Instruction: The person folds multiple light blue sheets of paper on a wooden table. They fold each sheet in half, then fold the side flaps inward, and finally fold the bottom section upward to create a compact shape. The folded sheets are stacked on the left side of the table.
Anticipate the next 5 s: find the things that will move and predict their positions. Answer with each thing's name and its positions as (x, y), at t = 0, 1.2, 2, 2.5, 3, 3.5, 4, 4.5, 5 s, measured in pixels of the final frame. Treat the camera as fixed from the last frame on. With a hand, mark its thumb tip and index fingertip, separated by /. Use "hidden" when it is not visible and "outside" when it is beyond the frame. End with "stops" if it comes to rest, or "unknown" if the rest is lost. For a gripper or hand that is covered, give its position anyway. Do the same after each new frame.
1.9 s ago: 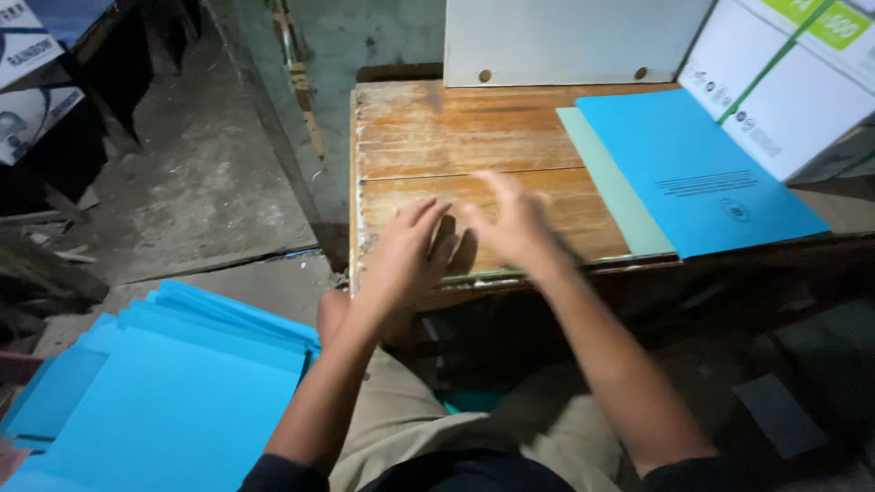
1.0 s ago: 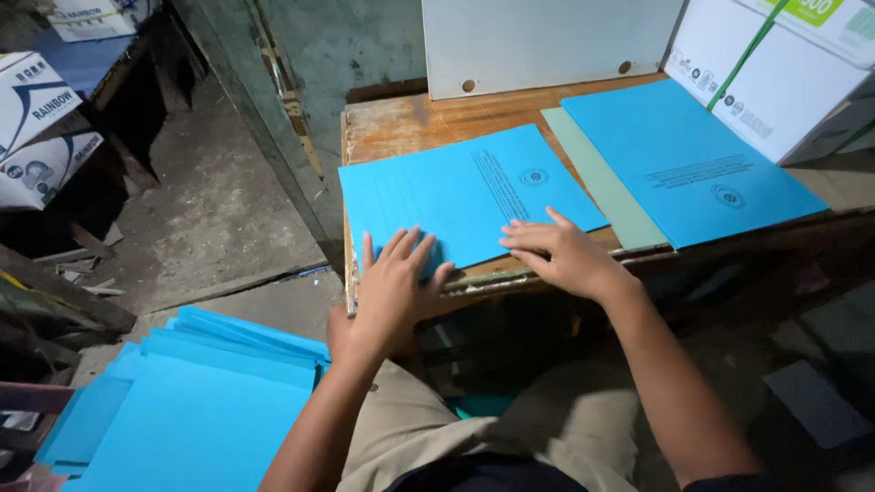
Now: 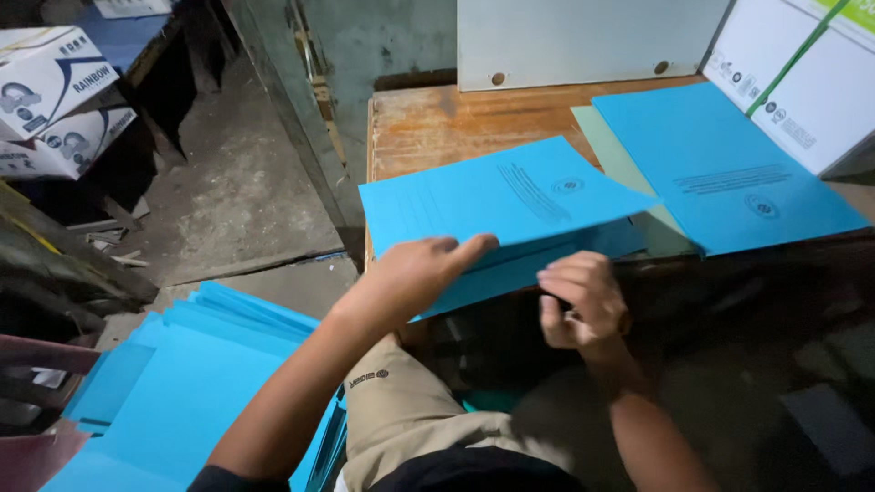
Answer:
light blue paper folder: (499, 212) (479, 186) (478, 183) (482, 184) (478, 184) stops
left hand: (434, 292)/(482, 243) (449, 207)/(445, 181) (447, 205)/(444, 178) (449, 205)/(445, 179) (449, 202)/(445, 178) (434, 199)/(419, 177) (396, 212)/(396, 207) (397, 212)/(385, 203) (403, 278)/(374, 247)
right hand: (538, 301)/(535, 287) (430, 186)/(440, 178) (560, 176)/(561, 158) (626, 196)/(601, 180) (660, 250)/(622, 237) (510, 211)/(526, 184) stops

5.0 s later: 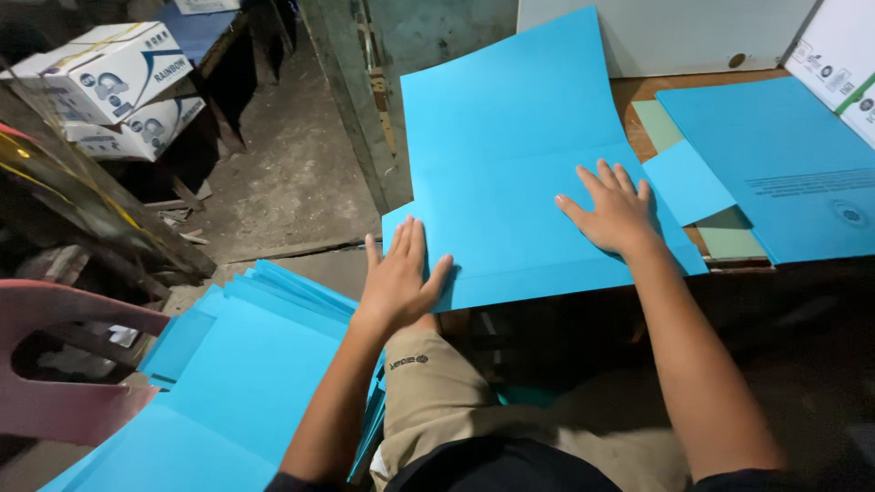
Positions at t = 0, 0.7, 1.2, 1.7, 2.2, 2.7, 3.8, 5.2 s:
light blue paper folder: (526, 164) (520, 164) (519, 161) (522, 126) (516, 128) (528, 127) (530, 123) (483, 160)
left hand: (450, 257)/(422, 226) (468, 243)/(429, 208) (475, 314)/(472, 271) (455, 235)/(457, 231) (503, 281)/(488, 234) (511, 278)/(484, 233) (492, 279)/(466, 228) (449, 317)/(463, 304)
right hand: (557, 198)/(580, 172) (556, 197)/(581, 172) (559, 199)/(582, 172) (578, 204)/(565, 196) (522, 264)/(537, 235) (594, 248)/(617, 219) (621, 242)/(648, 220) (622, 289)/(620, 247)

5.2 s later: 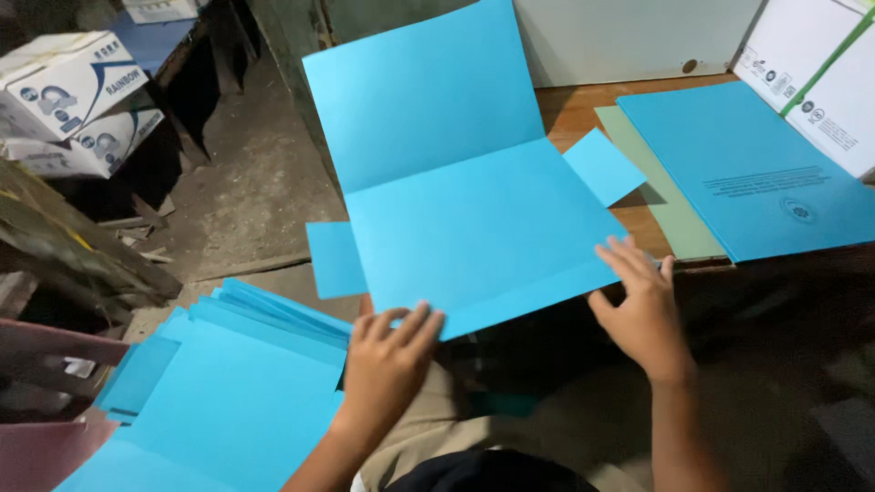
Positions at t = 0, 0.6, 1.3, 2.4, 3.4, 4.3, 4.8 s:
light blue paper folder: (451, 171) (519, 220) (487, 307) outside (205, 401) stops
light blue paper folder: (745, 167) (745, 167) (745, 167) (745, 167) (745, 167) (543, 177) (538, 198)
left hand: (426, 331)/(440, 317) (612, 473)/(613, 387) (346, 300)/(322, 269) outside (503, 271)/(502, 215) (535, 251)/(520, 202) (532, 265)/(520, 238)
right hand: (597, 292)/(593, 251) (629, 351)/(659, 306) (671, 335)/(693, 300) (270, 368)/(257, 351) (499, 227)/(505, 167) (551, 247)/(560, 222) (571, 226)/(581, 219)

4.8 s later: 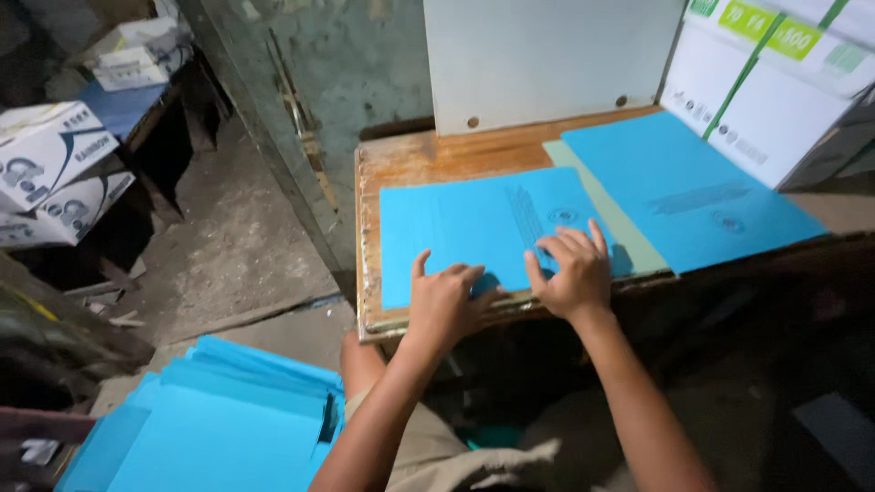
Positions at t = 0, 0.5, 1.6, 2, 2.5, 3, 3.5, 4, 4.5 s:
light blue paper folder: (492, 235) (479, 247) (447, 211) (446, 217) (446, 220) (452, 213) stops
left hand: (497, 296)/(483, 272) (479, 318)/(479, 293) (447, 228)/(420, 196) (446, 234)/(426, 204) (447, 231)/(426, 206) (452, 229)/(429, 201) (513, 252)/(479, 221) stops
right hand: (529, 257)/(537, 250) (528, 262)/(536, 253) (532, 277)/(541, 279) (441, 241)/(443, 226) (495, 196)/(511, 181) (527, 226)/(530, 208) (566, 193)/(555, 175) (604, 220)/(571, 201) (603, 224)/(573, 209)

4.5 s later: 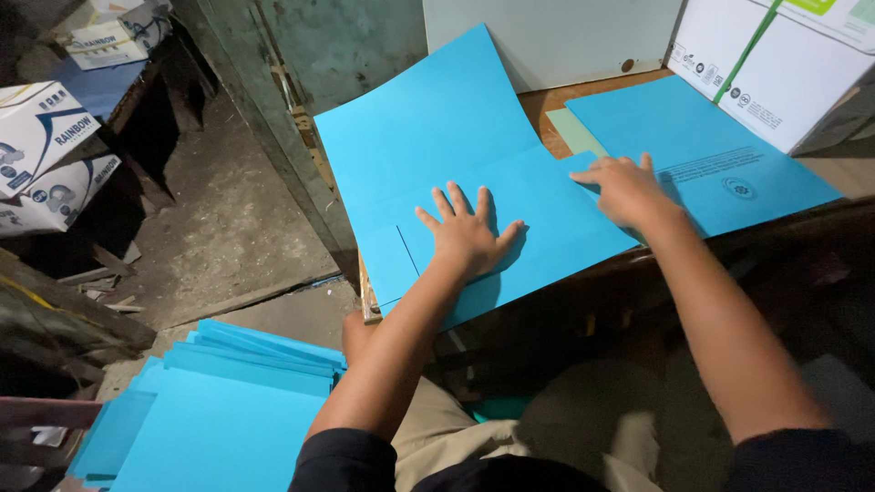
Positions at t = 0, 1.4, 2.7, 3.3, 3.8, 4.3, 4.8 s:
light blue paper folder: (454, 178) (447, 185) (430, 155) (443, 154) (452, 147) (461, 146) (447, 148)
left hand: (520, 222)/(482, 191) (420, 263)/(376, 237) (402, 293)/(399, 284) (458, 311)/(444, 259) (461, 317)/(436, 267) (449, 317)/(435, 267) (461, 315)/(437, 266)
right hand: (609, 193)/(577, 177) (499, 212)/(511, 191) (501, 253)/(488, 241) (438, 305)/(443, 272) (573, 252)/(590, 223) (436, 315)/(441, 266) (569, 256)/(587, 230)

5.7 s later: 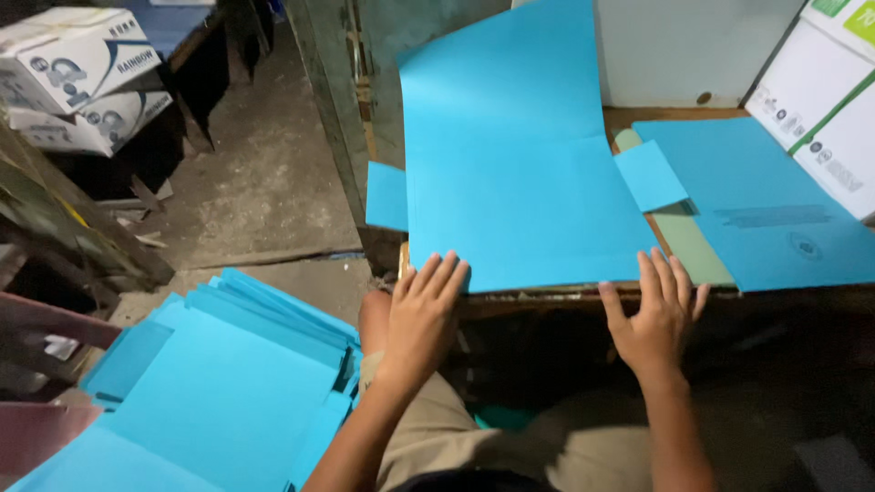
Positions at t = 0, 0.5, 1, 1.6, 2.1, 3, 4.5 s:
light blue paper folder: (509, 148) (527, 214) (551, 273) (327, 283) (164, 457) (238, 361) (238, 361)
light blue paper folder: (760, 202) (760, 202) (760, 202) (760, 202) (760, 202) (760, 202) (508, 238)
left hand: (453, 309)/(465, 268) (583, 391)/(593, 370) (429, 268)/(404, 227) (170, 348)/(144, 375) outside (409, 274)/(407, 236) (516, 308)/(488, 290)
right hand: (602, 286)/(640, 257) (614, 350)/(637, 329) (705, 383)/(707, 344) (550, 262)/(546, 224) (284, 344)/(268, 320) (401, 240)/(402, 222) (603, 246)/(616, 213)

